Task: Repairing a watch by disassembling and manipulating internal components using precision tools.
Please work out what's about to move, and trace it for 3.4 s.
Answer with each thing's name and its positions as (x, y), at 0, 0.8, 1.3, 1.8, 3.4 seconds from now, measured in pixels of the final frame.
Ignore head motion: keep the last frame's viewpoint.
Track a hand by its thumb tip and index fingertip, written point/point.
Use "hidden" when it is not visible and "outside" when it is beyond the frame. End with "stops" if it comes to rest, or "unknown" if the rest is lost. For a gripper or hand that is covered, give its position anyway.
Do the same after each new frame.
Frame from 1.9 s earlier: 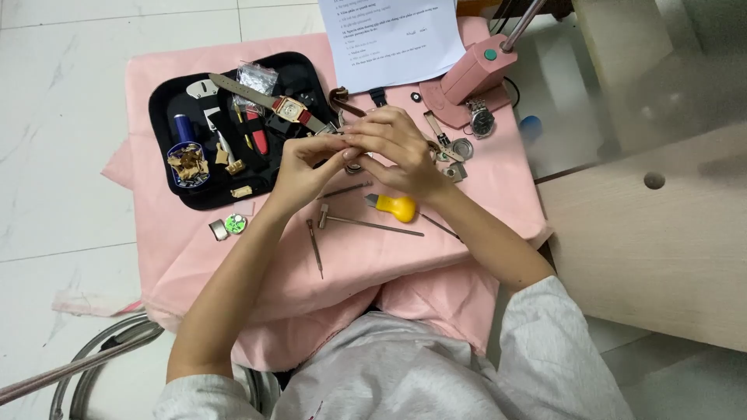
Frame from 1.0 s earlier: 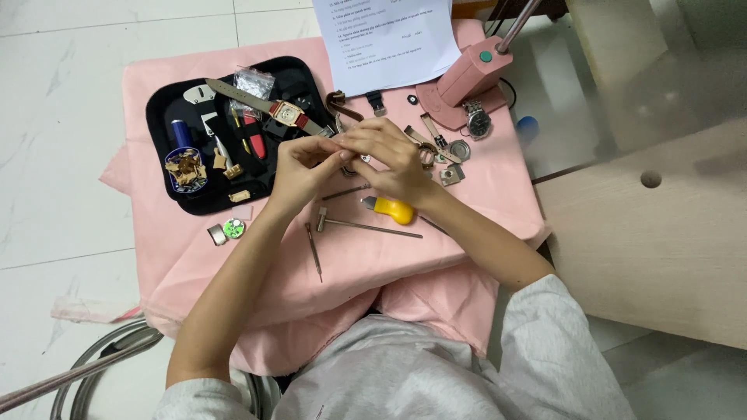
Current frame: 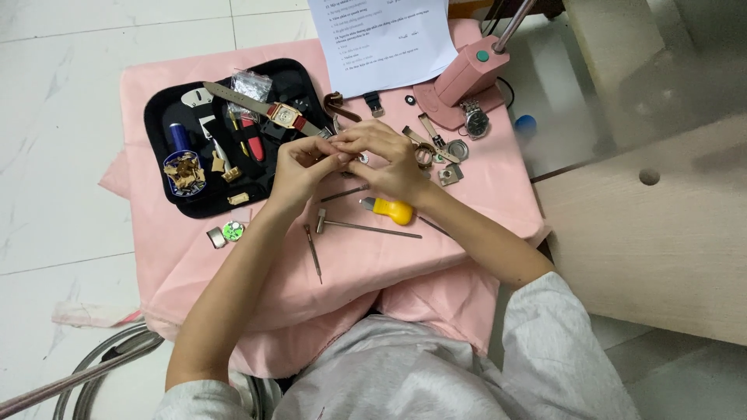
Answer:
small metal watch part: (342, 149) (334, 141) (335, 141) (335, 133) (344, 153)
left hand: (346, 158)/(345, 158) (333, 144)/(331, 146) (336, 145)/(336, 148) (329, 138)/(331, 141) (337, 162)/(344, 159)

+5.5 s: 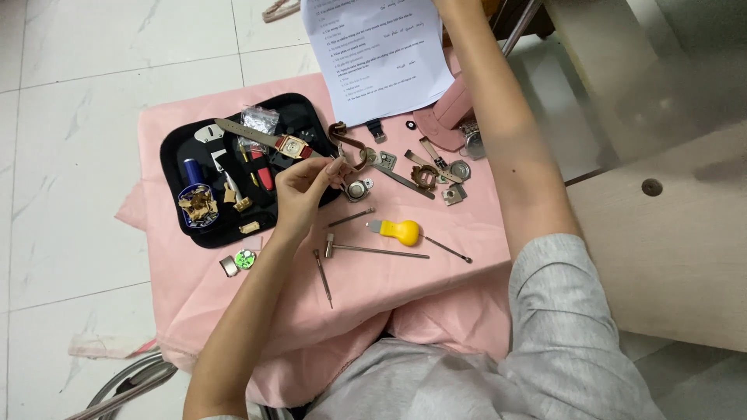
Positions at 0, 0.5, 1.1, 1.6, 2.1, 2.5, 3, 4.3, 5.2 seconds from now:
thin metal pin punch: (351, 217) (351, 217) (351, 217) (351, 217) (351, 217) (351, 217) (351, 217) (351, 217) (381, 175)
small metal watch part: (341, 160) (341, 157) (352, 171) (354, 174) (352, 186) (352, 181) (355, 174) stops
left hand: (338, 161)/(344, 165) (339, 159)/(345, 162) (351, 175)/(352, 172) (354, 181)/(354, 176) (358, 194)/(355, 186) (355, 185)/(352, 178) (352, 180)/(356, 174) (351, 175)/(351, 166) (352, 178)/(353, 168)

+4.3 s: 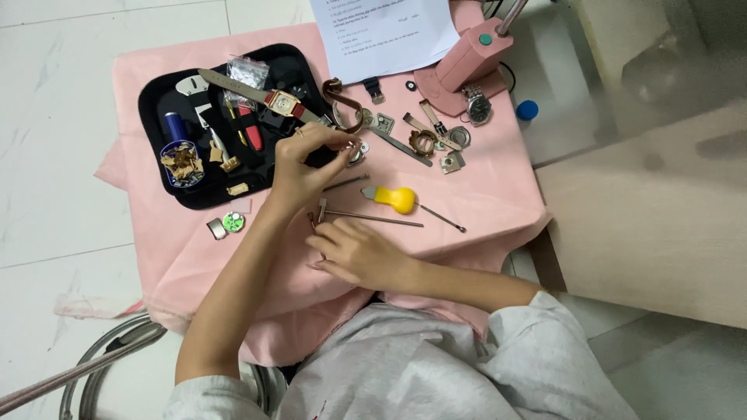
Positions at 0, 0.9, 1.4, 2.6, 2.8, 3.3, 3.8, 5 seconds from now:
small metal hammer: (365, 217) (365, 217) (365, 217) (365, 217) (365, 217) (365, 217) (365, 217) (435, 167)
thin metal pin punch: (345, 183) (386, 149) (403, 164) (381, 169) stops
small metal watch part: (351, 145) (353, 146) (379, 175) (373, 176) (373, 175) hidden hidden (378, 179)
left hand: (353, 148)/(353, 138) (354, 151)/(355, 140) (379, 180)/(378, 175) (373, 183)/(374, 176) (373, 183)/(373, 176) (376, 187)/(377, 169) (375, 175)/(385, 170) (381, 176)/(383, 175)
right hand: (320, 260)/(312, 237) (391, 158)/(390, 146) (405, 154)/(402, 161) (382, 168)/(380, 172) (376, 161)/(371, 164) (378, 161)/(372, 164) (381, 161)/(374, 159) (469, 167)/(467, 195)

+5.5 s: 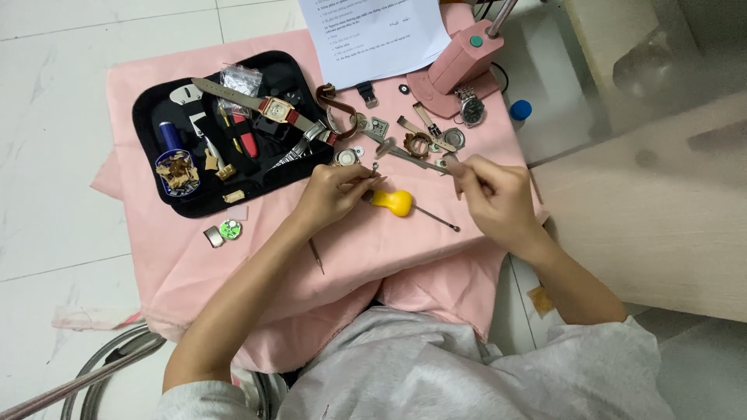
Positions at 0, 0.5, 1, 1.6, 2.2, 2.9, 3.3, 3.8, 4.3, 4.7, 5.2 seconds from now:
thin metal pin punch: (373, 170) (370, 167) (346, 152) (335, 143) (313, 129) (350, 187) stops
small metal watch part: (370, 182) (370, 181) (370, 154) (358, 159) stops
left hand: (372, 182)/(374, 180) (374, 181)/(375, 176) (353, 156)/(362, 146) (343, 145)/(352, 131) (333, 136)/(335, 155) (352, 175)/(360, 167) stops
right hand: (455, 164)/(457, 195) (450, 159)/(448, 174) (386, 185)/(389, 157) (356, 167)/(355, 152) (356, 178)/(360, 161) (357, 170)/(360, 154) (355, 173)/(357, 156) (356, 173)/(356, 158) (359, 176)/(360, 159) (358, 173)/(360, 159) (355, 169)/(353, 155)

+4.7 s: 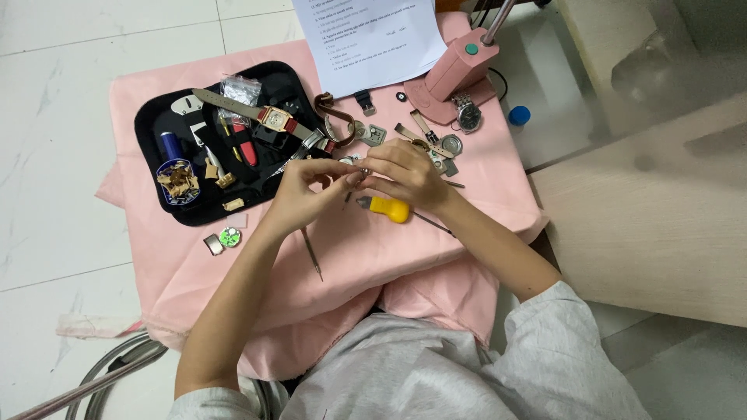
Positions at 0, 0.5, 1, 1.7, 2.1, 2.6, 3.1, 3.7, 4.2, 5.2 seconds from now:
left hand: (353, 180)/(357, 172) (353, 177)/(359, 173) (354, 182)/(356, 169) (360, 187)/(361, 184) (357, 183)/(362, 177) (354, 184)/(362, 173) (356, 181)/(363, 171) (355, 183)/(362, 173) (368, 173)/(362, 164) (354, 174)/(359, 168)

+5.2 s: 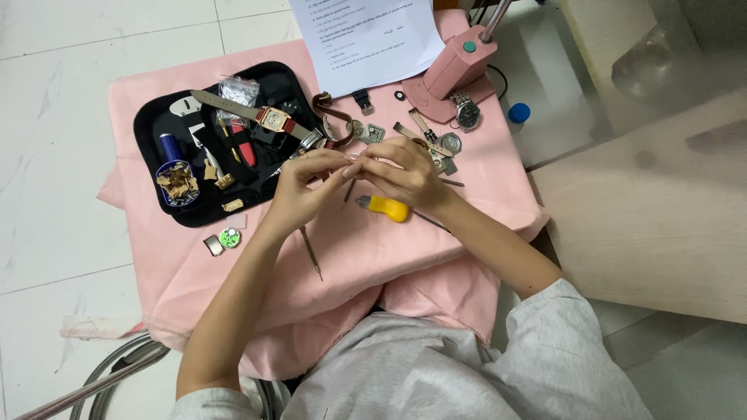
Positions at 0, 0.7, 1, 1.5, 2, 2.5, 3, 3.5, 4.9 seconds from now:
thin metal pin punch: (351, 188) (351, 188) (351, 188) (351, 188) (344, 187) (344, 179) (349, 182) (344, 187) (335, 187)
small metal watch part: (358, 163) hidden hidden hidden hidden hidden (343, 195) (344, 200) hidden
left hand: (352, 173)/(357, 167) (322, 202)/(318, 187) (329, 205)/(325, 198) (330, 202)/(331, 193) (333, 202)/(337, 196) (329, 198)/(331, 169) (330, 199)/(333, 176) (333, 200)/(333, 193) (339, 220)/(340, 199)
right hand: (358, 168)/(356, 163) (363, 158)/(364, 149) (373, 138)/(375, 132) (352, 170)/(364, 147) (352, 182)/(360, 165) (357, 166)/(358, 159) (356, 183)/(350, 188) (349, 187)/(345, 194) (346, 193)/(341, 190)

